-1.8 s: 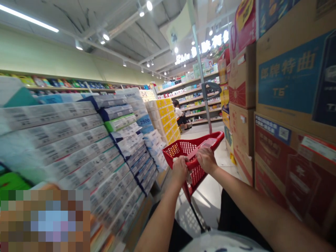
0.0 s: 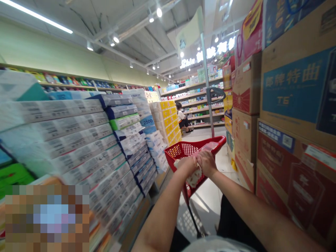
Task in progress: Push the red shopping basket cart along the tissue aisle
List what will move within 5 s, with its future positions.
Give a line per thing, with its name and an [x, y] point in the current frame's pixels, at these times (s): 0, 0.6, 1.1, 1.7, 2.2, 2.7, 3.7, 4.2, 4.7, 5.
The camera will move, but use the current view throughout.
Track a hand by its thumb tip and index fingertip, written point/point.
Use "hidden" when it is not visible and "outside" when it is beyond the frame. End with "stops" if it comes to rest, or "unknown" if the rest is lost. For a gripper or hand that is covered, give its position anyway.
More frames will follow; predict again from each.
red shopping basket cart: [194, 160] [194, 160] [193, 160] [193, 161] [193, 161] [193, 162] [196, 163] [196, 162] [194, 165] [193, 167]
white patterned cloth: [193, 175] [178, 165] [192, 177] [177, 165] [178, 165] [193, 172] [199, 158] [199, 160] [197, 153] [195, 159]
left hand: [196, 162]/[195, 165] [195, 159]/[194, 162] [194, 161]/[192, 165] [192, 160]/[191, 163] [192, 160]/[192, 163] [192, 161]/[192, 164] [196, 159]/[195, 159] [195, 160]/[195, 163] [191, 164]/[190, 165] [188, 164]/[189, 165]
right hand: [198, 156]/[197, 160] [198, 157]/[197, 161] [196, 158]/[196, 161] [196, 158]/[195, 162] [197, 158]/[196, 161] [196, 158]/[196, 162] [204, 155]/[201, 153] [199, 156]/[197, 158] [199, 149]/[196, 150] [194, 155]/[197, 157]

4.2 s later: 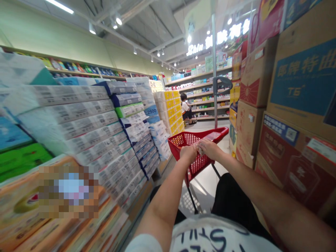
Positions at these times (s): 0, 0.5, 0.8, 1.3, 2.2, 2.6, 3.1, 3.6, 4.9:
red shopping basket cart: [196, 150] [194, 153] [193, 154] [192, 154] [193, 154] [192, 155] [191, 155] [189, 155] [188, 155]
white patterned cloth: [199, 148] [198, 142] [195, 147] [192, 146] [189, 148] stops
left hand: [196, 149]/[195, 151] [191, 152]/[190, 153] [189, 152]/[189, 153] [190, 151]/[190, 151] [188, 151]/[188, 151] [190, 152]/[189, 150] [187, 153]/[187, 152] [186, 153]/[186, 153] [185, 152]/[184, 152]
right hand: [200, 145]/[198, 147] [200, 139]/[198, 139] [195, 144]/[197, 146] [190, 142]/[192, 144] [189, 145]/[190, 145] stops

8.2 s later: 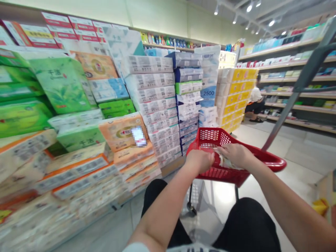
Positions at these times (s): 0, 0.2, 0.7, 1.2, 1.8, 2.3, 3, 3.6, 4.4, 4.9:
red shopping basket cart: [223, 157] [220, 162] [206, 172] [207, 165] [205, 164] [199, 162] stops
white patterned cloth: [225, 159] [217, 159] [199, 169] [205, 163] [201, 162] [194, 160] [194, 159] [195, 161] [200, 162] [202, 162]
left hand: [214, 155]/[208, 161] [208, 155]/[202, 161] [185, 157]/[182, 160] [187, 153]/[185, 158] [184, 153]/[182, 157] [178, 152]/[178, 156] [178, 152]/[177, 157] [178, 152]/[177, 157] stops
right hand: [222, 153]/[219, 152] [216, 152]/[217, 154] [200, 166]/[199, 158] [208, 159]/[207, 154] [204, 160]/[202, 153] [197, 159]/[194, 152] [195, 152]/[198, 155] [201, 156]/[199, 151] [205, 157]/[204, 151] [208, 156]/[207, 151]

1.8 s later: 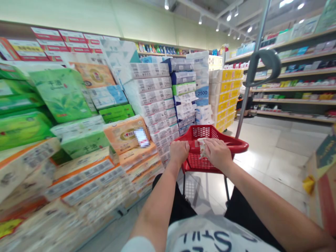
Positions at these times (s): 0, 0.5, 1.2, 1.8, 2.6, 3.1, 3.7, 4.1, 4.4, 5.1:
right hand: [206, 145]/[203, 140] [199, 145]/[196, 140] [198, 140]/[199, 143] [202, 143]/[201, 140] [206, 142]/[205, 139] [208, 142]/[207, 139] [208, 140]/[209, 142] [209, 141]/[209, 141] [211, 142]/[210, 138] [213, 141]/[211, 138]

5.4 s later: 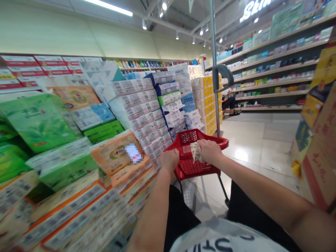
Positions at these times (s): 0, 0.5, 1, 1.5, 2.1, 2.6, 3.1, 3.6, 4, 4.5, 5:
white patterned cloth: [196, 151] [191, 152] [191, 151] [191, 152] [190, 151] [192, 151] [190, 153] [187, 151] [187, 151] [199, 148] [188, 150]
left hand: [177, 151]/[176, 155] [178, 149]/[177, 152] [183, 147]/[181, 153] [184, 147]/[182, 153] [184, 147]/[182, 154] [186, 148]/[184, 153] [184, 148]/[183, 154] [184, 148]/[182, 154] [184, 148]/[183, 154] [200, 147]/[197, 139] [190, 152]/[187, 145]
right hand: [199, 146]/[199, 144] [192, 151]/[188, 147] [193, 145]/[195, 145] [193, 148]/[193, 146] [193, 150]/[192, 146] [191, 147]/[194, 146] [189, 147]/[192, 148] [189, 149]/[190, 148] [190, 147]/[191, 147] [199, 137]/[194, 130] [199, 141]/[202, 142]

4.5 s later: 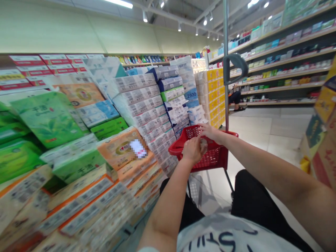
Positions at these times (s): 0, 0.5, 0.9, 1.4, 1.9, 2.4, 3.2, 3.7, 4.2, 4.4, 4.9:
white patterned cloth: [203, 145] [191, 147] [191, 143] [195, 145] [193, 146] [191, 146] [189, 148] stops
left hand: [204, 143]/[201, 135] [193, 149]/[190, 141] [192, 142]/[188, 139] [196, 145]/[192, 140] [193, 145]/[190, 140] [190, 144]/[188, 141] [188, 146]/[186, 145] stops
right hand: [202, 133]/[198, 126] [203, 137]/[205, 138] [203, 139]/[202, 135] [210, 139]/[209, 135] stops

